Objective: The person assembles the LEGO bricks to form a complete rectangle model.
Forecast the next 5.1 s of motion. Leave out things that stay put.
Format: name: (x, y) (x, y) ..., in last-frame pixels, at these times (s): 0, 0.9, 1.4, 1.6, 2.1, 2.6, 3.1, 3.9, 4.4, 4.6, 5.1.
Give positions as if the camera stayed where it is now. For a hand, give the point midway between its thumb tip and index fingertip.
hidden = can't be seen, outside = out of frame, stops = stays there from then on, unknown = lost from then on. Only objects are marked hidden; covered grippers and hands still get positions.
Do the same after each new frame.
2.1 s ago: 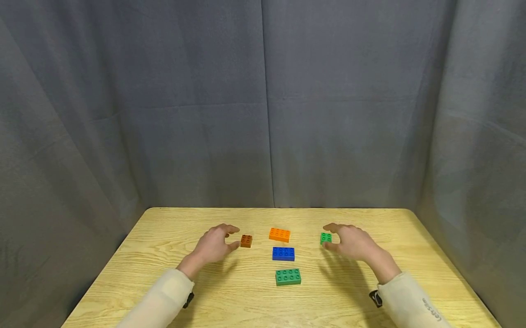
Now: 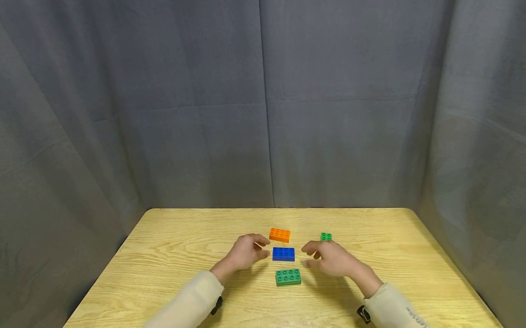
green 2x4 brick: (288, 277) (288, 277) (288, 278) (288, 276) (295, 269) (300, 264) (301, 260) stops
right hand: (301, 252) (293, 264) (292, 269) (293, 269) (300, 263) (305, 258) (306, 254) (303, 252) (303, 252) (302, 253) (301, 245)

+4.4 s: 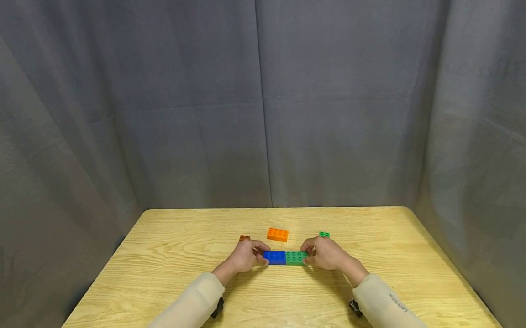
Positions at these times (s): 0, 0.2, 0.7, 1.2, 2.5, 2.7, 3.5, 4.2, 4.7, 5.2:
right hand: (301, 252) (301, 252) (299, 245) (295, 235) (285, 228) (284, 228) (282, 231) (286, 231) (289, 232) (290, 235)

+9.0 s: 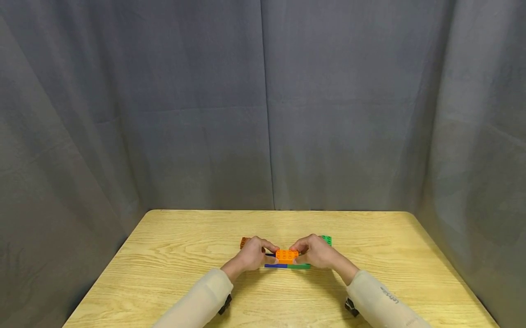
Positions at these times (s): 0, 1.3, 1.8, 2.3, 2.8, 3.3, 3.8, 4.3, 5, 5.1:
small light green 2x2 brick: (327, 240) (327, 240) (327, 240) (327, 240) (327, 240) (327, 240) (327, 240) (325, 241) (317, 243) (316, 244)
right hand: (291, 251) (292, 251) (298, 243) (306, 235) (317, 230) (321, 231) (321, 235) (321, 236) (314, 237) (312, 238)

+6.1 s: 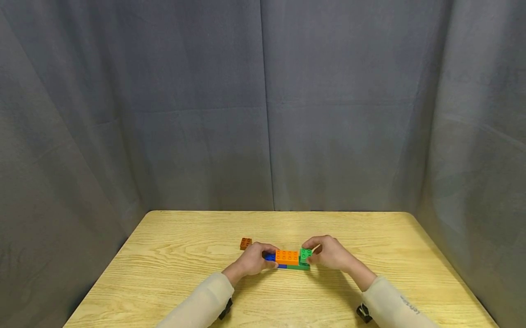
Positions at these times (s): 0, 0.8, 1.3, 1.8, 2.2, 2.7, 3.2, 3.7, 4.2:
left hand: (280, 254) (280, 255) (279, 254) (280, 255) (279, 254) (279, 254) (279, 254) (278, 253) (272, 244)

